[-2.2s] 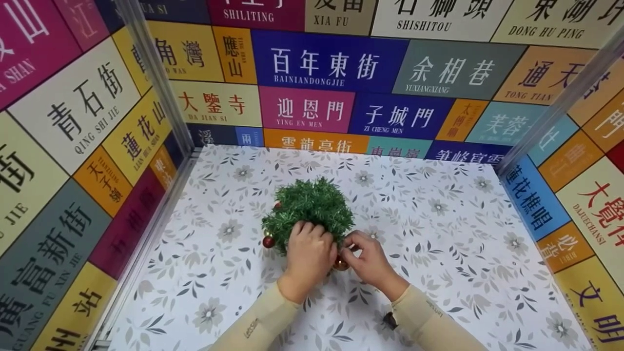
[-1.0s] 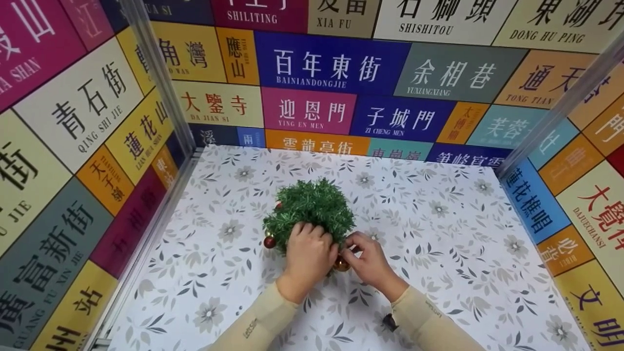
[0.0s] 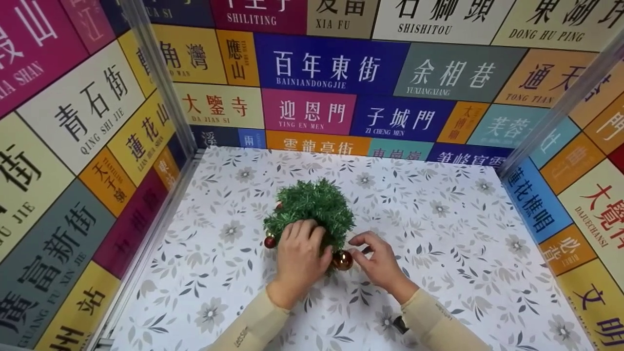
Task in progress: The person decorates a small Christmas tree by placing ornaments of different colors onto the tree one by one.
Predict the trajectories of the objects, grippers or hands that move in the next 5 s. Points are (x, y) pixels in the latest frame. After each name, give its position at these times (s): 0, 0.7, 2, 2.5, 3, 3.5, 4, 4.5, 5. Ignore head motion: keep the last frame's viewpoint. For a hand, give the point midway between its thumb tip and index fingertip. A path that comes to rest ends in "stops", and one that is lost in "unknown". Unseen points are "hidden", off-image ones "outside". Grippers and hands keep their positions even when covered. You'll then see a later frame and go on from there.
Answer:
shiny copper ball ornament: (342, 260) (342, 260) (342, 260) (337, 264) (325, 269) (319, 275) (314, 277) stops
left hand: (331, 233) (316, 227) (314, 226) (309, 227) (301, 224) stops
right hand: (358, 242) (376, 245) (353, 250) (354, 251) (354, 250) (355, 251) (354, 251) (354, 250) (361, 249)

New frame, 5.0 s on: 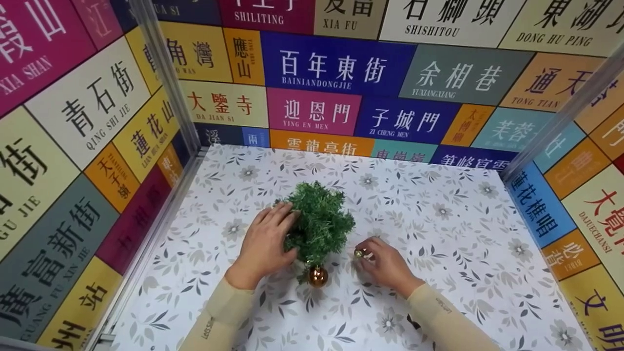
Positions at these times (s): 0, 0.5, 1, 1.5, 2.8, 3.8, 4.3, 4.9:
small gold ball ornament: (360, 254) (367, 260) (357, 263) (349, 264) (326, 265) (325, 268) (324, 262) (326, 258)
left hand: (303, 224) (303, 225) (306, 227) (316, 237) (325, 246) (330, 249) (322, 244) (322, 236)
right hand: (364, 250) (372, 257) (364, 261) (357, 261) (339, 259) (334, 254) (337, 248) (336, 240)

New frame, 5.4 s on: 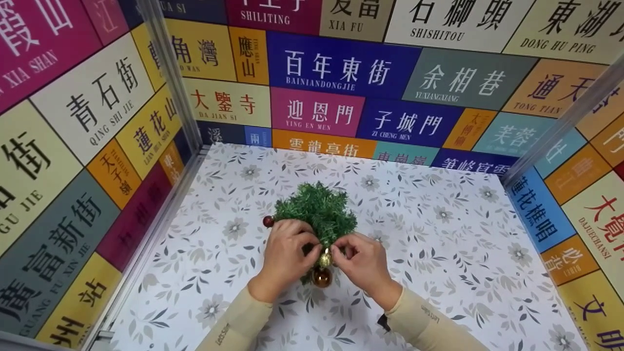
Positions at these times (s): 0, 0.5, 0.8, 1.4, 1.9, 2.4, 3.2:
right hand: (340, 242) (340, 244) (339, 243) (339, 242) (340, 245) (341, 244) (356, 238)

